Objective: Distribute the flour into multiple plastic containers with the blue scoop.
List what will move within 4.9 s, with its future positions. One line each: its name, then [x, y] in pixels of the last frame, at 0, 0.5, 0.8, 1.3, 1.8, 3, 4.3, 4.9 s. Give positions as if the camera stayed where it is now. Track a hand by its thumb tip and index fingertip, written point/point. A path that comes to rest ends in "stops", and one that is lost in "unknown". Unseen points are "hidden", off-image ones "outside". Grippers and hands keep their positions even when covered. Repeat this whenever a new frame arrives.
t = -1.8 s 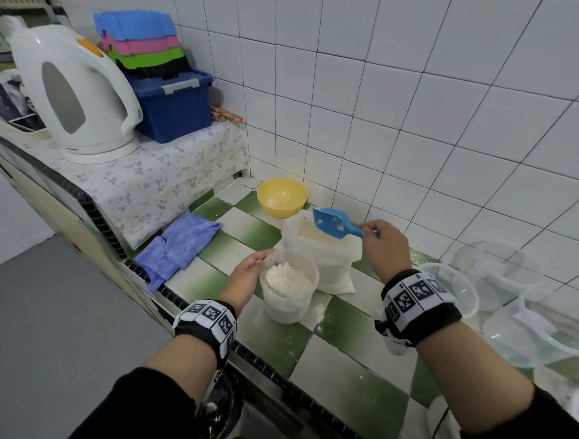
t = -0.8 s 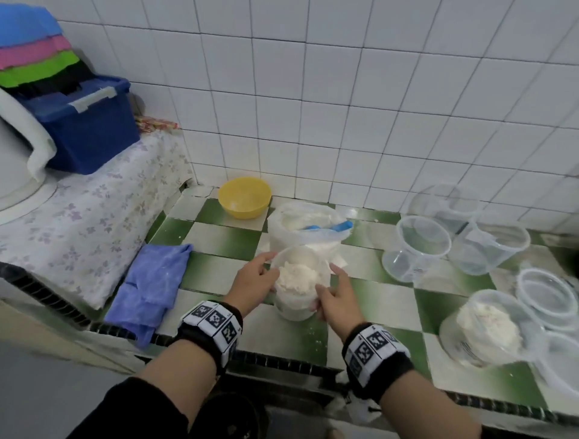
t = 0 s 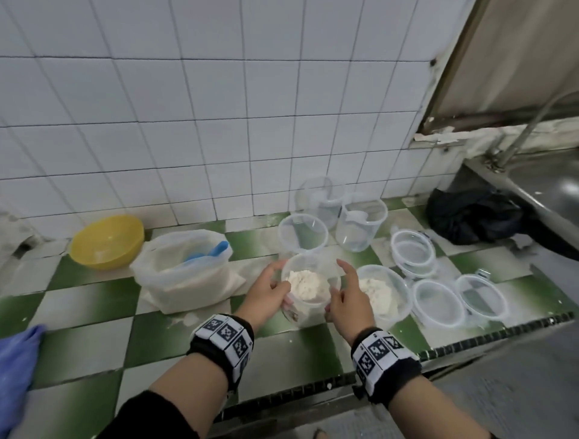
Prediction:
clear round plastic container: [308, 288] [341, 273] [345, 271] [354, 254] stops
clear round plastic container: [302, 238] [302, 238] [302, 238] [303, 240] [257, 280] [183, 334] stops
left hand: [287, 286]/[290, 263] [329, 272]/[321, 250] [315, 257]/[310, 256] [289, 241]/[279, 227] [239, 286]/[228, 257] [136, 258]/[123, 261] [141, 248]/[149, 244] [134, 252]/[147, 243]
right hand: [330, 290]/[336, 262] [370, 272]/[372, 248] [373, 263]/[379, 245] [334, 250]/[338, 231] [282, 274]/[275, 254] [224, 240]/[225, 224] [205, 226]/[193, 224] [212, 229]/[194, 230]

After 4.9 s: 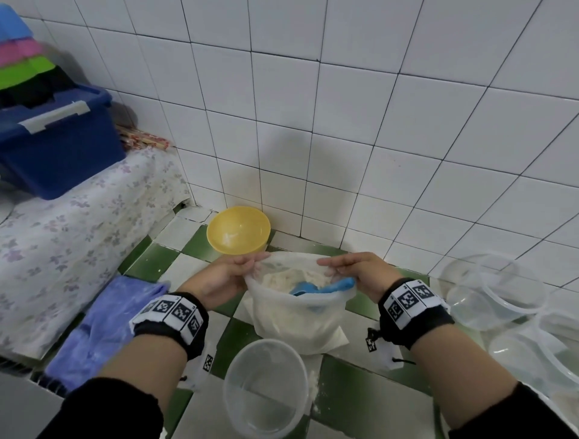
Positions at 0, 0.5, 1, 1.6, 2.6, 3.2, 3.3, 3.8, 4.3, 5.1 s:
left hand: [256, 266]/[270, 260] [252, 268]/[263, 264] [250, 286]/[257, 287] [251, 299]/[248, 302] [263, 281]/[273, 273] [259, 275]/[273, 269] [259, 276]/[269, 270] [256, 301]/[252, 295] [243, 304]/[237, 296] [246, 298]/[244, 296]
right hand: [339, 275]/[320, 269] [341, 273]/[334, 265] [354, 299]/[353, 282] [349, 310]/[351, 290] [338, 275]/[330, 275] [333, 278]/[323, 266] [335, 274]/[328, 267] [345, 302]/[351, 285] [351, 320]/[361, 303] [345, 307]/[349, 301]

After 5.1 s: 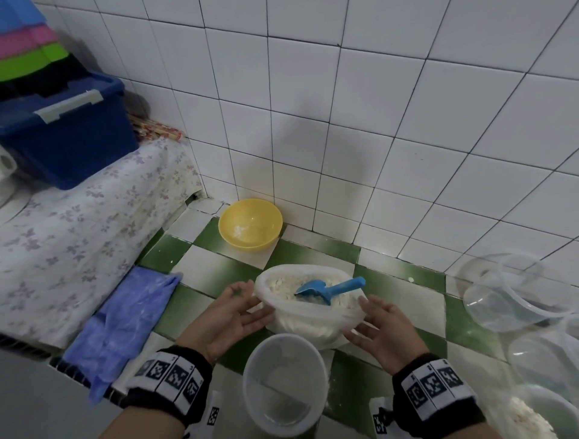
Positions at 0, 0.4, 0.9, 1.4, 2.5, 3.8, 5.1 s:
blue plastic scoop: [326, 291] [326, 291] [326, 291] [326, 291] [320, 283] [331, 302] [301, 366]
left hand: [258, 292]/[257, 290] [257, 303]/[253, 291] [261, 303]/[257, 284] [259, 288]/[277, 283] [268, 308]/[266, 290] [268, 318]/[269, 291] [261, 350]/[272, 338]
right hand: [359, 304]/[362, 298] [360, 321]/[363, 304] [357, 324]/[361, 298] [357, 312]/[359, 290] [340, 290]/[337, 284] [350, 301]/[351, 320] [330, 370]/[323, 366]

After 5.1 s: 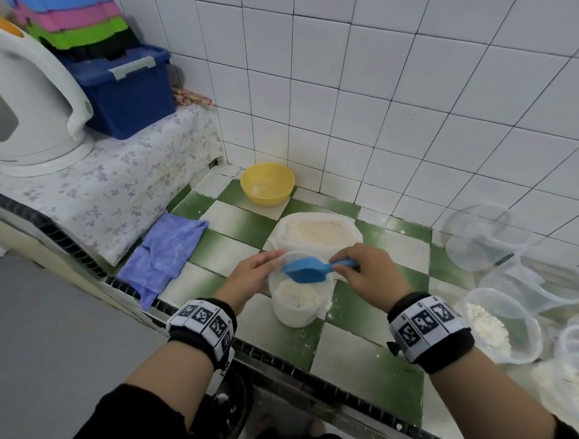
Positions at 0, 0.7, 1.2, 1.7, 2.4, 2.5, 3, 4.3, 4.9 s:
blue plastic scoop: [312, 269] [350, 226] [331, 237] [336, 237] [343, 227] [341, 228] [312, 275] [332, 234] [309, 231]
clear round plastic container: [299, 291] [300, 288] [300, 288] [300, 288] [301, 289] [302, 289] [304, 293] [292, 282] [291, 281]
left hand: [280, 262]/[288, 255] [282, 261]/[291, 253] [284, 260]/[291, 252] [286, 259]/[291, 252] [289, 262]/[292, 253] [289, 263]/[291, 253] [281, 266]/[289, 258] [271, 257]/[273, 249] [272, 256]/[272, 247]
right hand: [335, 266]/[329, 266] [368, 229]/[366, 229] [348, 237]/[347, 244] [353, 238]/[354, 257] [370, 227]/[370, 234] [371, 228]/[370, 232] [336, 263]/[330, 267] [352, 231]/[351, 234] [327, 230]/[323, 232]

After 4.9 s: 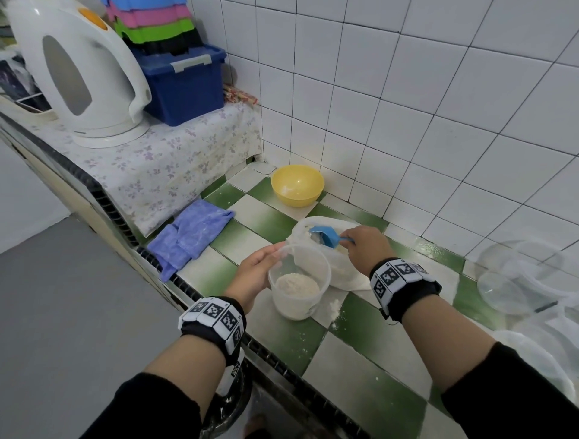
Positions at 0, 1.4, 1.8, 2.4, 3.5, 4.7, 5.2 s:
blue plastic scoop: [327, 236] [345, 249] [317, 271] [344, 244] [338, 242] [339, 250] [313, 274]
clear round plastic container: [299, 281] [302, 291] stops
left hand: [284, 252]/[286, 245] [289, 261]/[292, 254] [288, 260]/[292, 254] [289, 257]/[296, 251] [281, 253]/[294, 241] [285, 256]/[293, 255] [284, 256]/[293, 254]
right hand: [344, 238]/[341, 239] [378, 249]/[373, 254] [342, 266]/[337, 269] [380, 243]/[372, 248] [354, 245]/[354, 249] [374, 248]/[365, 253] [341, 266]/[329, 265]

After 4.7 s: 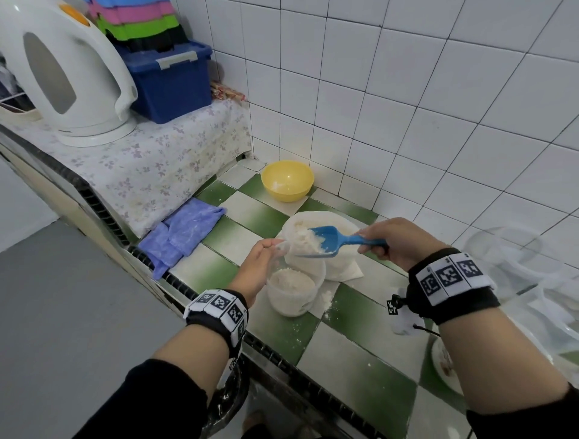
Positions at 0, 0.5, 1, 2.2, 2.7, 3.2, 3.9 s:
blue plastic scoop: [328, 241] [304, 265] [327, 233] [335, 241] [336, 237] [336, 230] [302, 268]
left hand: [276, 249]/[284, 248] [275, 249]/[284, 247] [279, 245]/[286, 244] [278, 244]/[287, 235] [272, 248]/[286, 238] [276, 250]/[282, 250] [281, 251]/[283, 249]
right hand: [362, 237]/[354, 242] [330, 255]/[320, 255] [360, 225]/[353, 232] [356, 233]/[354, 235] [353, 235]/[352, 247] [368, 224]/[363, 235] [331, 265]/[318, 256]

